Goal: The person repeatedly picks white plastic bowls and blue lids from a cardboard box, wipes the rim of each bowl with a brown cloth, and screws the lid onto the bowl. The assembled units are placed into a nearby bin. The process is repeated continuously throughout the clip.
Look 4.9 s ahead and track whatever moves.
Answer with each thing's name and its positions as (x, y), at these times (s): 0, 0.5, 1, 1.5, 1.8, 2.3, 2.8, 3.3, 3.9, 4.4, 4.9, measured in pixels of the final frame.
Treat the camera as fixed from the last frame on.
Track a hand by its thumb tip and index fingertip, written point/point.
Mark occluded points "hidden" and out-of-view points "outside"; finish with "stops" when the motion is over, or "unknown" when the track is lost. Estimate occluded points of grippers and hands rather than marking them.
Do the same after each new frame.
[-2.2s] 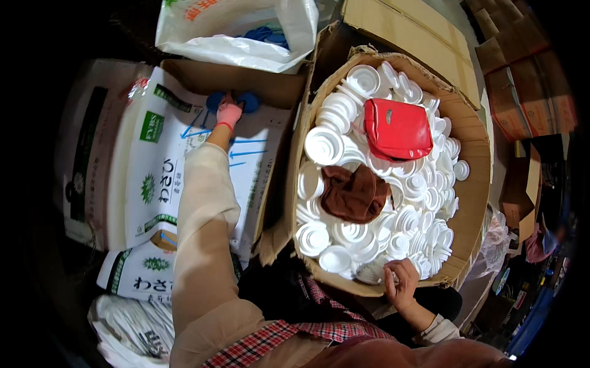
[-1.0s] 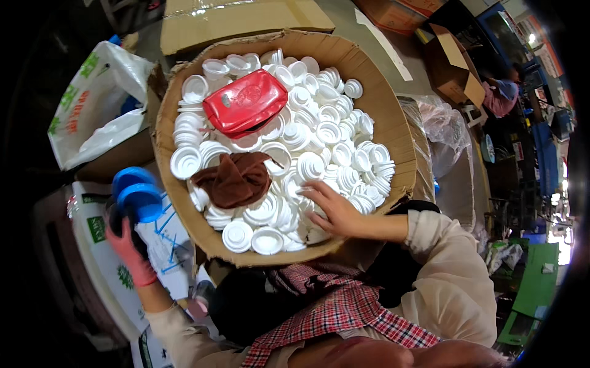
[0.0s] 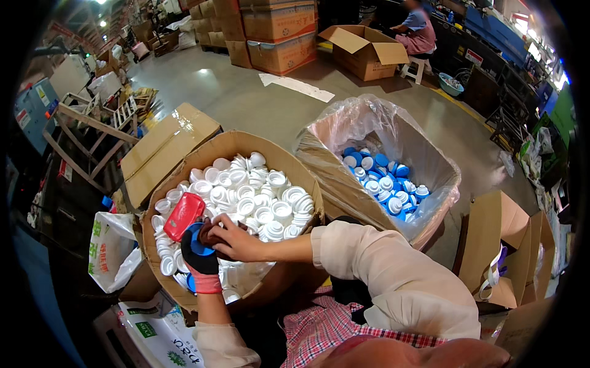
blue plastic lid: (192, 282) (192, 282) (192, 282) (192, 282) (204, 280) (206, 242) (202, 244) (222, 239) (165, 253) (181, 252) (192, 247)
blue plastic lid: (200, 240) (220, 251) (238, 257) stops
brown cloth: (218, 236) (247, 258) (230, 216) (238, 230) (243, 232) (217, 223) (212, 229) (226, 237) (218, 259) (232, 270) (232, 270)
white ribbed plastic bowl: hidden hidden hidden hidden hidden hidden hidden hidden hidden (269, 213) (238, 228)
left hand: (211, 236)/(202, 223) (222, 245)/(212, 236) (177, 261)/(168, 259) (193, 280)/(188, 276) (198, 285)/(187, 277) (208, 258)/(204, 254) (209, 261)/(203, 254) (244, 258)/(235, 247) (165, 256)/(166, 247) (175, 244)/(197, 230) (180, 244)/(209, 232)
right hand: (216, 249)/(212, 238) (221, 236)/(215, 230) (239, 185)/(238, 180) (235, 224)/(229, 210) (237, 231)/(230, 216) (229, 245)/(218, 234) (231, 252)/(217, 244) (233, 273)/(221, 265) (232, 270)/(218, 252) (279, 211)/(277, 206) (237, 211)/(232, 210)

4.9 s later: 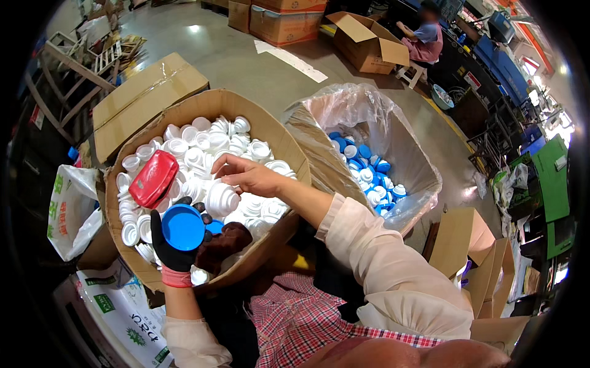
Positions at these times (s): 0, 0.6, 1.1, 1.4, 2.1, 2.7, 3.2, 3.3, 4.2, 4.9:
blue plastic lid: (183, 227) (181, 217) (178, 220) (173, 214) (190, 218) (190, 210) (187, 211) (185, 212) (181, 203) (206, 201)
white ribbed plastic bowl: (221, 199) (223, 182) (222, 179) (225, 231) (229, 237) (209, 203) (201, 204) (201, 205) (199, 212) (216, 212)
left hand: (150, 212)/(187, 200) (148, 214)/(183, 189) (146, 212)/(178, 191) (157, 217)/(167, 196) (204, 230)/(169, 203) (210, 217)/(192, 197) (211, 219)/(190, 196) (208, 218)/(190, 196) (194, 218)/(185, 189) (205, 222)/(193, 207)
right hand: (223, 179)/(216, 177) (228, 194)/(221, 167) (235, 196)/(217, 161) (241, 249)/(207, 221) (253, 253)/(215, 236) (219, 223)/(203, 185) (213, 223)/(197, 191) (215, 222)/(198, 191) (217, 229)/(197, 199) (215, 208)/(210, 194)

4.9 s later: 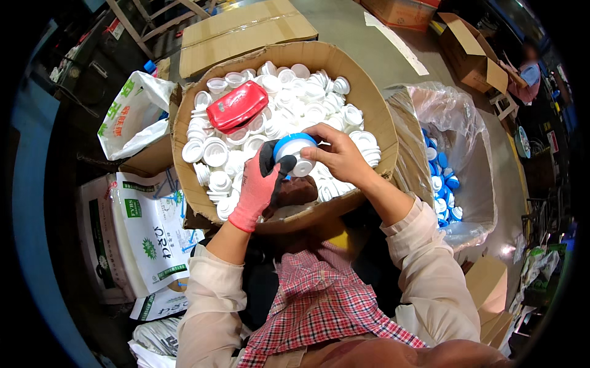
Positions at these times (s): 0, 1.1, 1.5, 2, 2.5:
blue plastic lid: (294, 143) (339, 120) hidden hidden hidden
blue plastic lid: (281, 172) (281, 172) (281, 172) (281, 172) (269, 174)
brown cloth: (295, 192) (295, 192) (295, 192) (285, 192) (279, 195)
white ribbed plastic bowl: (298, 157) (342, 134) (430, 195) hidden hidden
left hand: (281, 164)/(273, 145) (282, 154)/(288, 141) (265, 189)/(266, 162) (256, 188)/(260, 180) (250, 166)/(241, 150)
right hand: (302, 153)/(300, 138) (358, 122)/(353, 119) (435, 198)/(438, 201) (402, 138)/(400, 132) (274, 158)/(268, 155)

